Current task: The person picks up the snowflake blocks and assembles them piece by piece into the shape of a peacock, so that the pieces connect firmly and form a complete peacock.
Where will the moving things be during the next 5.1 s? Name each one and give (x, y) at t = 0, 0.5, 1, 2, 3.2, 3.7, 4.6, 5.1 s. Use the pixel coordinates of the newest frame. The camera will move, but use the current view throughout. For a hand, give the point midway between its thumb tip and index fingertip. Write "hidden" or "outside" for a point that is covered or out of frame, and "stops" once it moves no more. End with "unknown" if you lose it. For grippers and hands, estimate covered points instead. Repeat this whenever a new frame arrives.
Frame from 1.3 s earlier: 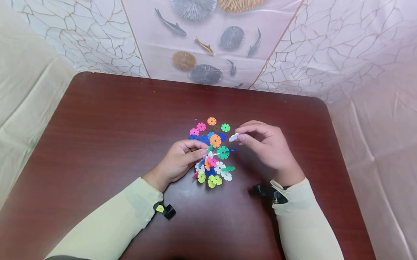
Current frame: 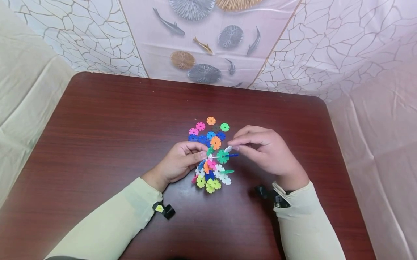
multicolored snowflake block assembly: (214, 165) (212, 167) (212, 167) (211, 149) (216, 164) stops
white snowflake block: (228, 149) (226, 155) (225, 156) (222, 131) (232, 147) (233, 149) stops
light green snowflake block: (225, 127) (225, 127) (225, 127) (225, 127) (224, 133) (225, 136) stops
left hand: (214, 154) (214, 155) (214, 156) (207, 142) (215, 153) stops
right hand: (237, 148) (234, 155) (233, 156) (229, 127) (230, 131) (230, 134) stops

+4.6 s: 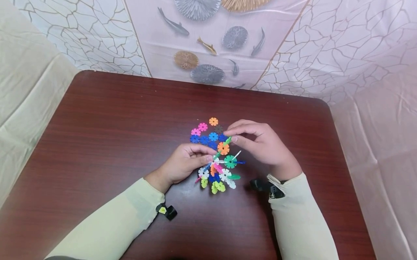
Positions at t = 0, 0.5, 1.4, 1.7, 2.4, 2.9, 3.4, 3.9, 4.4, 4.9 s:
multicolored snowflake block assembly: (218, 167) (218, 166) (218, 172) (218, 172) (217, 169) (218, 168) (218, 170) (219, 167) (226, 151) (252, 139)
white snowflake block: (237, 155) (237, 153) (239, 161) (239, 162) (236, 156) (236, 155) (238, 157) (238, 154) (239, 133) (257, 121)
light green snowflake block: (228, 141) (229, 139) (234, 147) (234, 147) (230, 142) (230, 141) (228, 141) (228, 139) (227, 122) (245, 113)
dark blue snowflake block: (222, 138) (222, 138) (228, 141) (228, 143) (224, 139) (224, 138) (223, 139) (222, 137) (221, 125) (238, 115)
left hand: (219, 156) (219, 155) (221, 160) (221, 160) (220, 156) (220, 157) (221, 157) (220, 155) (223, 144) (248, 133)
right hand: (232, 137) (231, 137) (234, 136) (234, 138) (230, 140) (229, 141) (227, 141) (227, 139) (254, 124) (273, 128)

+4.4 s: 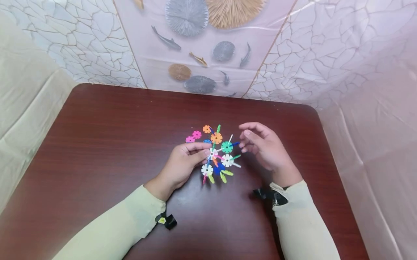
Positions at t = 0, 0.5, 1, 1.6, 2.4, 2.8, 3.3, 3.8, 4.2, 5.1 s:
multicolored snowflake block assembly: (218, 156) (243, 144) (251, 144) stops
white snowflake block: (230, 139) (247, 126) (252, 128) stops
light green snowflake block: (219, 129) (235, 120) (242, 123) (242, 125) stops
dark blue snowflake block: (213, 131) (230, 122) (236, 126) stops
light green snowflake block: hidden hidden (197, 156) (197, 156) (197, 156) (196, 156) (199, 149) (200, 143) (201, 145) (201, 147)
pink snowflake block: hidden hidden hidden hidden (205, 161) (204, 161) (208, 146) (210, 144) (208, 146) (207, 148)
left hand: (216, 149) (239, 138) (248, 140) (249, 143) (202, 150) (201, 157) (203, 150) (203, 145) (205, 145) (207, 146)
right hand: (244, 130) (263, 133) (270, 136) (269, 137) (223, 157) (211, 164) (213, 147) (215, 142) (215, 143) (212, 146)

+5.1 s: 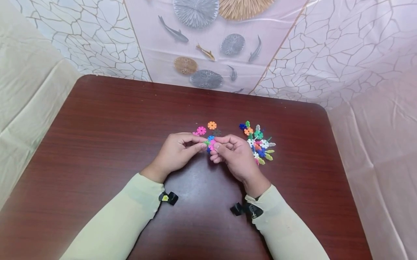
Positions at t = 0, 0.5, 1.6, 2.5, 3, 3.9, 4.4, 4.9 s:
light green snowflake block: (207, 144) (199, 133) (208, 139) (210, 142) (208, 136) (201, 132) (202, 134) (204, 138)
pink snowflake block: (212, 145) (207, 134) (205, 147) (206, 149) hidden hidden hidden (194, 141)
dark blue snowflake block: (210, 148) (210, 148) (219, 139) (215, 144) (215, 139) (204, 139) (204, 140) hidden
light blue snowflake block: (211, 138) (211, 138) (211, 138) (211, 138) (212, 141) (212, 146) (214, 149) (209, 134)
left hand: (212, 144) (204, 134) (211, 138) (212, 143) (212, 137) (205, 133) (206, 135) (209, 138)
right hand: (218, 143) (216, 151) (225, 138) (221, 143) (221, 138) (217, 146) (218, 146) (213, 135)

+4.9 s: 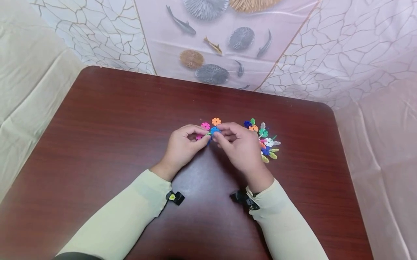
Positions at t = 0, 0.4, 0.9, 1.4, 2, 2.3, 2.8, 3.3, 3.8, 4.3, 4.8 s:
pink snowflake block: (199, 137) (199, 138) (200, 136) (197, 136) (202, 139) (206, 142) (209, 144) (211, 144) (208, 143) (196, 135) (198, 138)
light blue snowflake block: (214, 131) (213, 130) (210, 131) (199, 123) (203, 125) (207, 129) (209, 130) (211, 132) (209, 131) (193, 122) (197, 125)
dark blue snowflake block: hidden hidden hidden (204, 141) (214, 150) (219, 132) (219, 131) (219, 131) (215, 131) (201, 122) (204, 124)
left hand: (214, 135) (214, 136) (213, 133) (204, 124) (206, 125) (211, 130) (212, 132) (214, 134) (212, 132) (197, 123) (201, 126)
right hand: (219, 132) (217, 132) (214, 133) (208, 142) (218, 148) (224, 129) (226, 129) (226, 129) (221, 130) (231, 130) (286, 137)

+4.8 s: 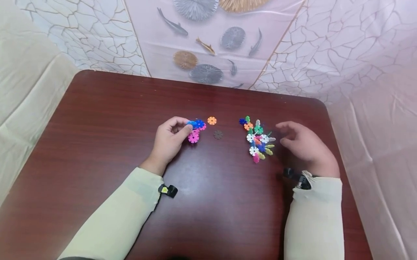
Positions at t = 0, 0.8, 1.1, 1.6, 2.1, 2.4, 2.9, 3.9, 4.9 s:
white snowflake block: (257, 123) (257, 121) (255, 121) (249, 121) (250, 122) (251, 122) (252, 121) (247, 118) (246, 116)
pink snowflake block: (194, 137) (196, 140) (201, 142) (212, 149) (227, 153) (233, 151) (236, 149) (236, 147) (234, 144)
light blue snowflake block: (192, 124) (195, 126) (199, 128) (214, 137) (231, 141) (238, 139) (240, 139) (238, 136) (237, 133)
dark blue snowflake block: (199, 123) (202, 127) (206, 128) (220, 138) (236, 142) (243, 140) (245, 140) (244, 136) (242, 133)
left hand: (196, 125) (200, 128) (203, 131) (217, 140) (235, 144) (242, 142) (244, 142) (241, 139) (241, 134)
right hand: (281, 133) (274, 134) (269, 133) (258, 134) (260, 135) (261, 138) (261, 141) (259, 136) (258, 133)

